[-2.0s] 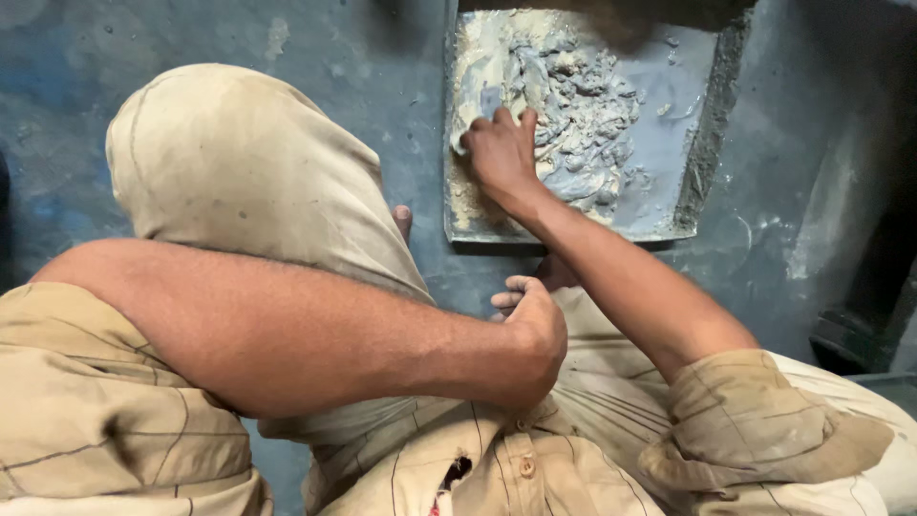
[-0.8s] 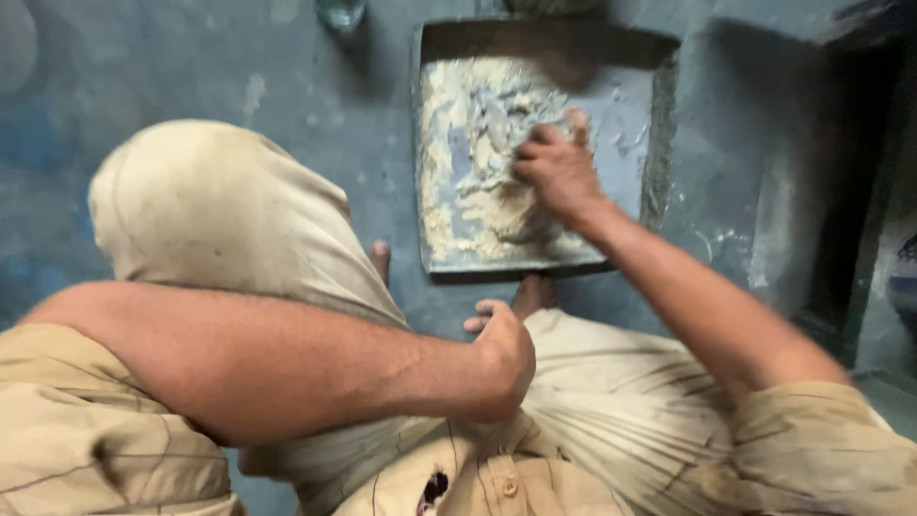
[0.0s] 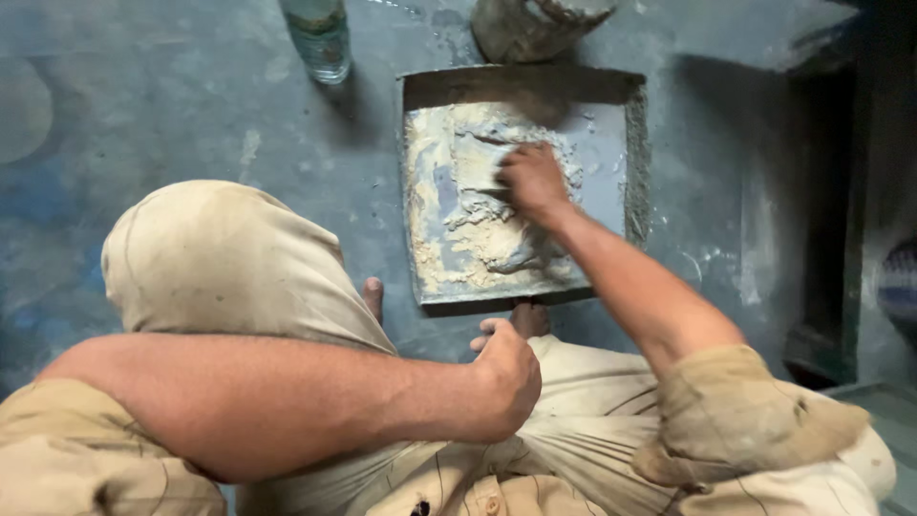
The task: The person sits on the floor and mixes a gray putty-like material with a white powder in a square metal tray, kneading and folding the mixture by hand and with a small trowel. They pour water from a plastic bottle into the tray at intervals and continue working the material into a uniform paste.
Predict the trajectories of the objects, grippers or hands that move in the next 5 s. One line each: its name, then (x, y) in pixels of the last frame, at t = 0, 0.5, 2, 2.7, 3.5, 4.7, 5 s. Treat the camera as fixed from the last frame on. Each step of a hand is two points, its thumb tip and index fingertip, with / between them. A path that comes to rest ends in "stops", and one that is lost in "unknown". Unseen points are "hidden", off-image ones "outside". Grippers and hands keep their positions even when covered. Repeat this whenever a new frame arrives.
small flat metal scraper: (506, 172) (464, 157) (478, 194) (439, 152) (551, 151) (502, 170) (604, 150)
right hand: (493, 189)/(494, 181) (466, 161)/(467, 152) (482, 173)/(471, 174) (450, 146)/(442, 140) (535, 155)/(545, 154) (509, 163)/(514, 160) (587, 145)/(593, 144)

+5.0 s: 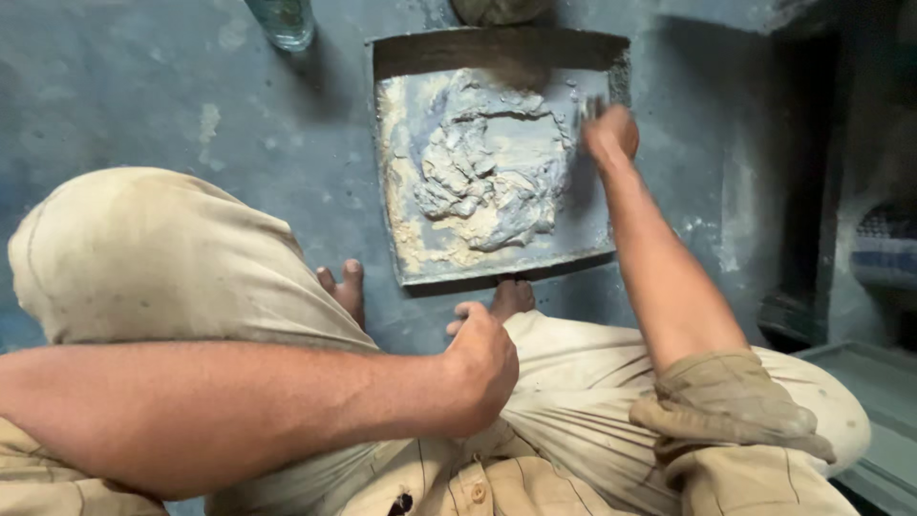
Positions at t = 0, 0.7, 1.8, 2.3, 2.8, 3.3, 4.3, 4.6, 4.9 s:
small flat metal scraper: (587, 118) (528, 146) (532, 138) (486, 115) (516, 78) (537, 103) (567, 205) (519, 150) (569, 197)
left hand: (469, 395)/(468, 369) (475, 408)/(471, 372) (476, 405)/(472, 367) (478, 412)/(473, 368) (486, 417)/(472, 372) (476, 408)/(471, 370) (472, 417)/(467, 374) (470, 408)/(470, 377) (471, 400)/(474, 368)
right hand: (570, 113)/(576, 112) (517, 158)/(508, 159) (538, 126)/(531, 122) (481, 122)/(489, 118) (508, 94)/(511, 91) (523, 109)/(530, 112) (571, 176)/(576, 180) (528, 140)/(531, 145) (573, 168)/(580, 174)

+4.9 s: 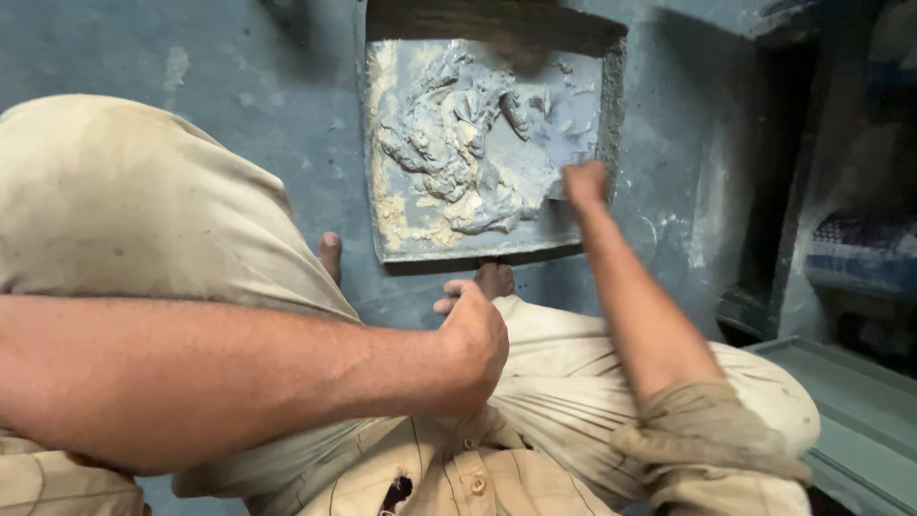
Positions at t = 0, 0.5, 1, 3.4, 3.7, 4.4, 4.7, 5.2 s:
small flat metal scraper: (556, 185) (553, 208) (532, 137) (475, 216) (461, 225) (497, 239) stops
clear plastic water bottle: hidden hidden hidden hidden hidden (604, 200) (639, 232) (624, 255)
right hand: (562, 156)/(568, 163) (558, 186)/(557, 188) (542, 132)/(541, 127) (491, 242)/(482, 218) (469, 246)/(476, 202) (511, 199)/(539, 173) (545, 216)/(570, 193) (531, 234)/(550, 204)

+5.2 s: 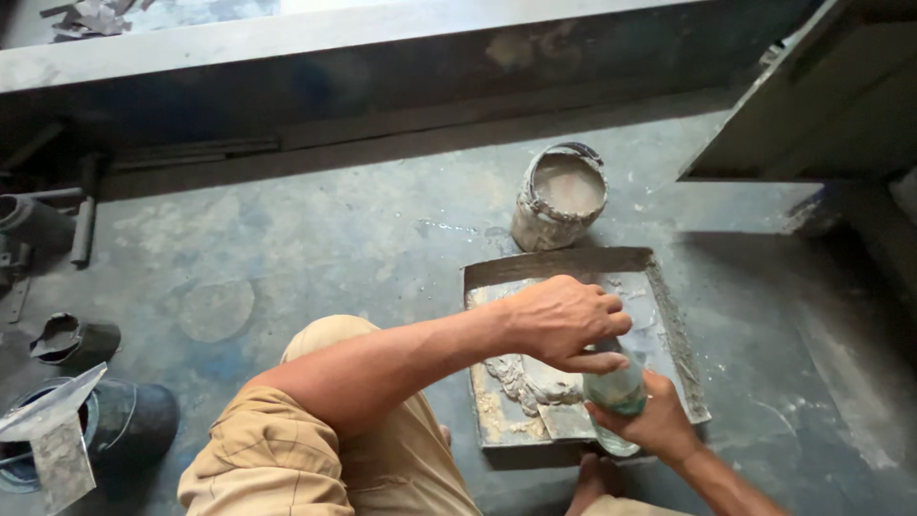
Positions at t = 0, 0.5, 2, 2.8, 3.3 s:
clear plastic water bottle: (615, 387) (600, 378) (620, 398) (610, 369) (583, 334)
left hand: (621, 364)/(601, 330) (601, 324)/(563, 335) (575, 300)/(549, 295) (599, 306)/(573, 294) (579, 295)/(549, 292)
right hand: (590, 408)/(602, 382) (581, 403)/(597, 375) (623, 430)/(649, 411) (593, 400)/(622, 375) (567, 361)/(594, 336)

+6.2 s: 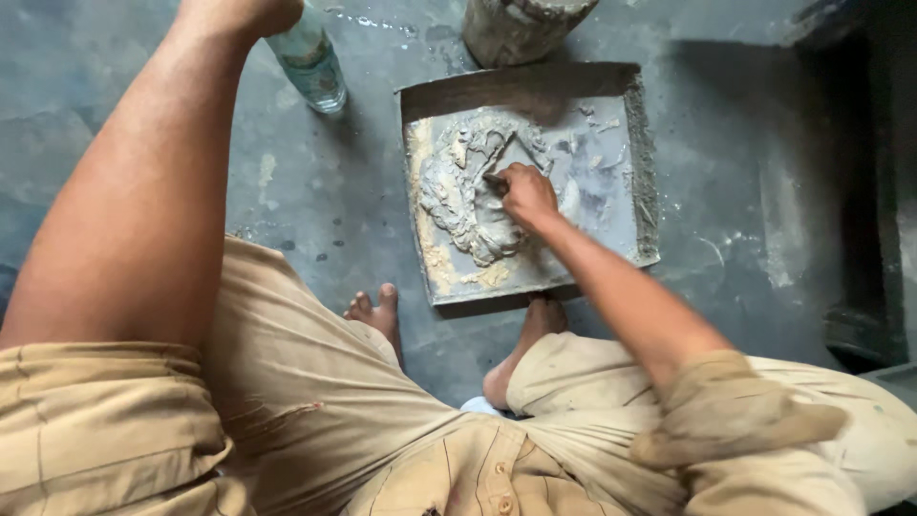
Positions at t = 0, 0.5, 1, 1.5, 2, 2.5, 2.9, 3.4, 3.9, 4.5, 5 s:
small flat metal scraper: (496, 181) (520, 157) (548, 174) (527, 170) (533, 201) (505, 182) (488, 167) (491, 161) (489, 170) (533, 159) (517, 167)
right hand: (503, 177)/(492, 162) (520, 160)/(518, 153) (562, 155)/(567, 156) (529, 159)/(531, 152) (530, 216)/(524, 219) (493, 205)/(493, 197) (493, 171)/(484, 150) (493, 165)/(480, 143) (491, 169)/(494, 161) (529, 162)/(530, 156) (507, 172)/(510, 172)

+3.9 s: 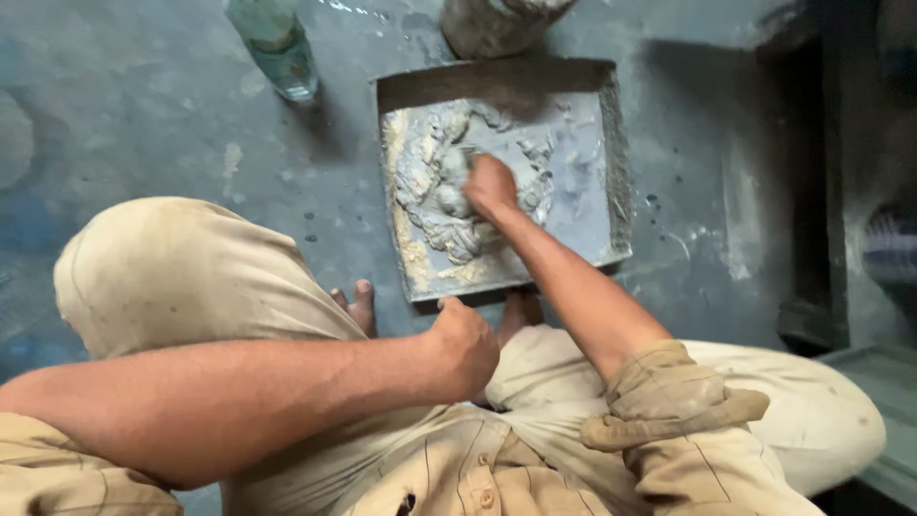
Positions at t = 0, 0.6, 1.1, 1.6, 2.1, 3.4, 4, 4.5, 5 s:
small flat metal scraper: (466, 165) (509, 154) (493, 163) (505, 211) (478, 214) (487, 191) (460, 191) (459, 167) (507, 172)
left hand: (474, 370)/(472, 351) (473, 355)/(493, 333) (472, 375)/(474, 355) (463, 392)/(459, 367) (466, 386)/(464, 370) (467, 401)/(461, 381) (465, 400)/(459, 381) (464, 397)/(461, 376) (466, 396)/(467, 369)
right hand: (467, 163)/(470, 155) (505, 157)/(506, 151) (484, 167)/(486, 167) (505, 222)/(500, 224) (487, 247)/(483, 241) (489, 183)/(491, 184) (464, 191)/(461, 195) (474, 193)/(460, 172) (522, 164)/(513, 157)

